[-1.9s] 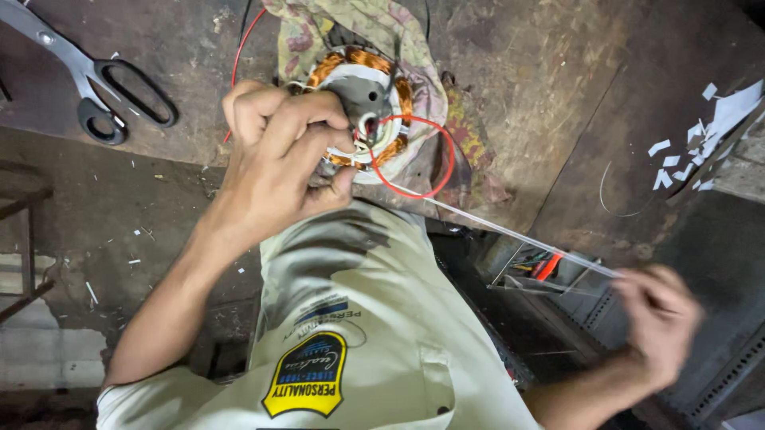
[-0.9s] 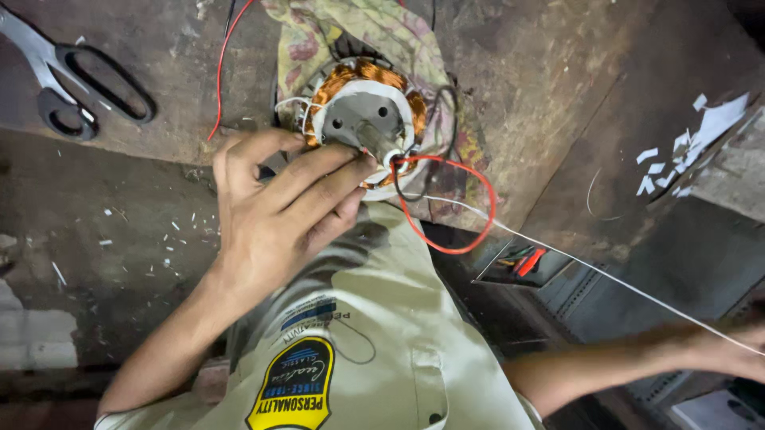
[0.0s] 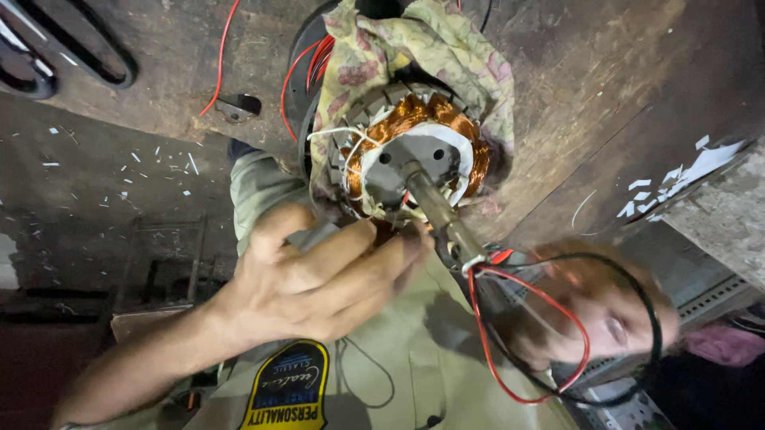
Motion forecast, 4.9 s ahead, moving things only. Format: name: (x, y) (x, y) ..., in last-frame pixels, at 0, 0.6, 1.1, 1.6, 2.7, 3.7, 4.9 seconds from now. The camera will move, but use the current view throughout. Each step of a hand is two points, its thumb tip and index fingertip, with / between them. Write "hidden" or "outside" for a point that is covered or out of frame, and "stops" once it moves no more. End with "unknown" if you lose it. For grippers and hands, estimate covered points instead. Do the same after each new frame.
copper-wound motor stator with shaft: (412, 161) (433, 172) (431, 165) (430, 163) (409, 168) (432, 216) (386, 235)
white binding thread: (538, 317) (528, 315) (513, 316) (488, 301) (462, 319) (487, 288) (481, 299)
copper wire needle: hidden (550, 298) (541, 283) (532, 268) hidden hidden hidden
left hand: (391, 268)/(408, 255) (393, 228)/(395, 226) (402, 241)/(397, 202) (388, 229)/(404, 211) (399, 243)/(397, 224) (394, 272)/(398, 240) (362, 280)/(371, 276)
right hand: (521, 310)/(523, 303) (498, 250)/(507, 235) (481, 256)/(498, 225) (476, 243)/(497, 222) (464, 265)/(491, 251) (491, 269)/(500, 264) (438, 247)/(437, 250)

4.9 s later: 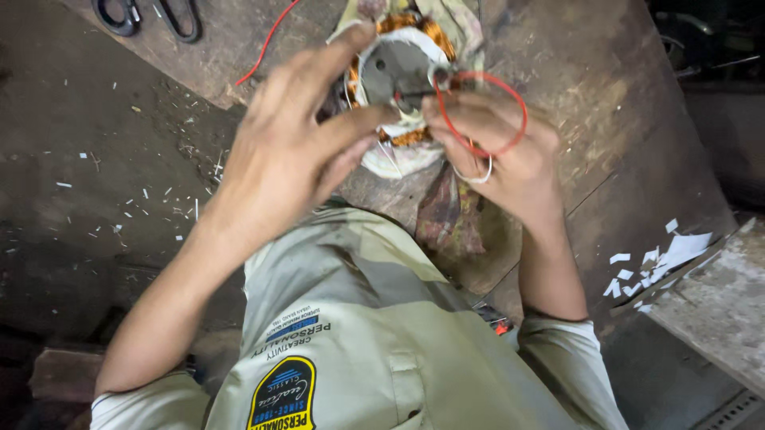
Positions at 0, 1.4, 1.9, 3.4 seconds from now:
copper-wound motor stator with shaft: (400, 78) (421, 90) (419, 90) (432, 89)
white binding thread: (475, 179) (503, 244) (499, 203) (506, 188)
copper wire needle: hidden (544, 229) (517, 189) hidden
left hand: (372, 146)/(384, 116) (411, 184)/(430, 159) (397, 177)/(426, 148) (397, 139)/(406, 102)
right hand: (437, 132)/(439, 116) (496, 210)/(518, 204) (465, 171)/(481, 157) (454, 130)/(467, 106)

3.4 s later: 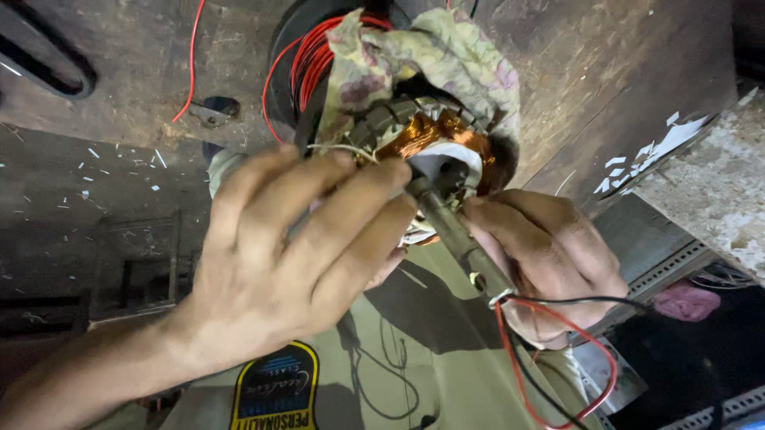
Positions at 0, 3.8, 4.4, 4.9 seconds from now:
copper-wound motor stator with shaft: (426, 171) (397, 102) (390, 124) (398, 129)
white binding thread: (526, 339) (487, 178) (500, 283) (511, 277)
copper wire needle: hidden (523, 143) (596, 250) (565, 248)
left hand: (386, 242)/(393, 203) (293, 160)/(312, 143) (349, 227)/(387, 188) (365, 215)/(372, 175)
right hand: (457, 220)/(474, 198) (483, 115)/(486, 113) (556, 232)/(559, 221) (469, 222)/(464, 214)

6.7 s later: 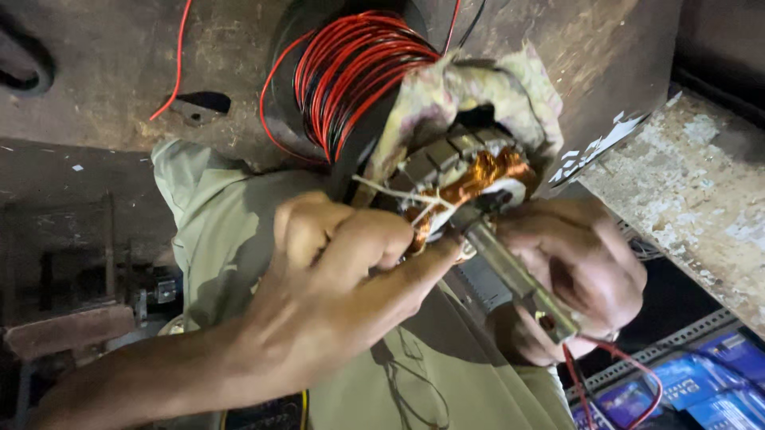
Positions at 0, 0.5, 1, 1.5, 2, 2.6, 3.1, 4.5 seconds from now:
copper-wound motor stator with shaft: (464, 193) (474, 222) (466, 229) (454, 198) (460, 188) (456, 190) (463, 191) (434, 213)
white binding thread: hidden (514, 271) (514, 289) hidden hidden hidden hidden (550, 277)
left hand: (428, 297)/(451, 254) (429, 290)/(461, 270) (419, 289)/(452, 275) (415, 290)/(440, 254) (403, 278)/(441, 246) (411, 283)/(435, 244) (411, 278)/(439, 237) (386, 273)/(396, 247)
right hand: (513, 241)/(518, 225) (526, 221)/(544, 222) (524, 223)/(540, 223) (504, 257)/(515, 231) (505, 231)/(511, 214) (513, 232)/(513, 204) (504, 273)/(507, 228) (482, 222)/(506, 217)

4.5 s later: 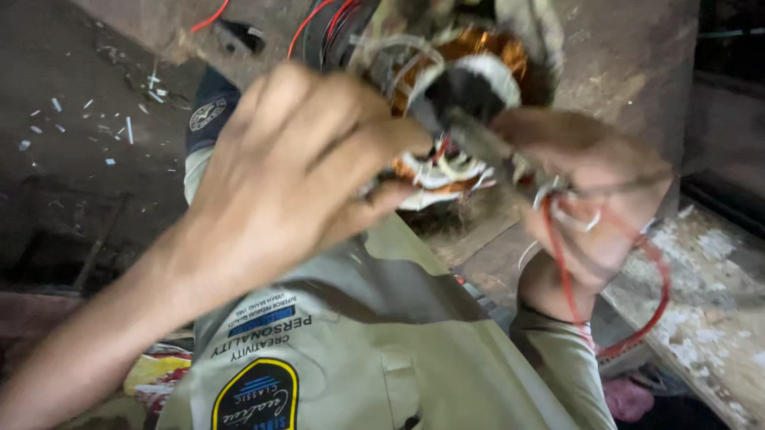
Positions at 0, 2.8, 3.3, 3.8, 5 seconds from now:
copper-wound motor stator with shaft: (457, 107) hidden hidden (456, 115) (461, 154)
white binding thread: (580, 223) hidden hidden (460, 171) (563, 253)

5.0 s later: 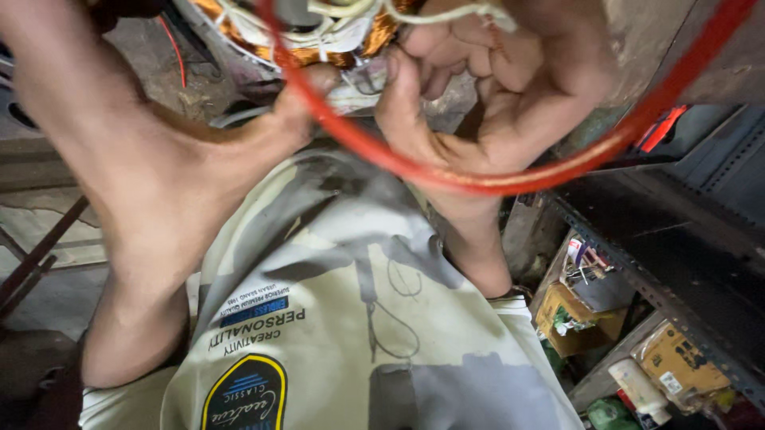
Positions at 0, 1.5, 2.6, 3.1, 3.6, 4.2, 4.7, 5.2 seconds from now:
copper-wound motor stator with shaft: (313, 24) (211, 8) (161, 19) (190, 15) (200, 18) outside outside outside
white binding thread: (448, 16) (280, 13) (273, 31) outside (297, 28) outside outside (385, 11)
copper wire needle: hidden (250, 45) (267, 22) outside (304, 46) hidden hidden hidden
left hand: (249, 109)/(127, 16) (224, 106)/(117, 16) (213, 96)/(58, 65) (208, 85)/outside (206, 53)/outside (231, 48)/outside (209, 64)/outside (261, 85)/outside
right hand: (377, 26)/outside (422, 4)/outside outside outside outside outside outside (418, 18)/(465, 5)

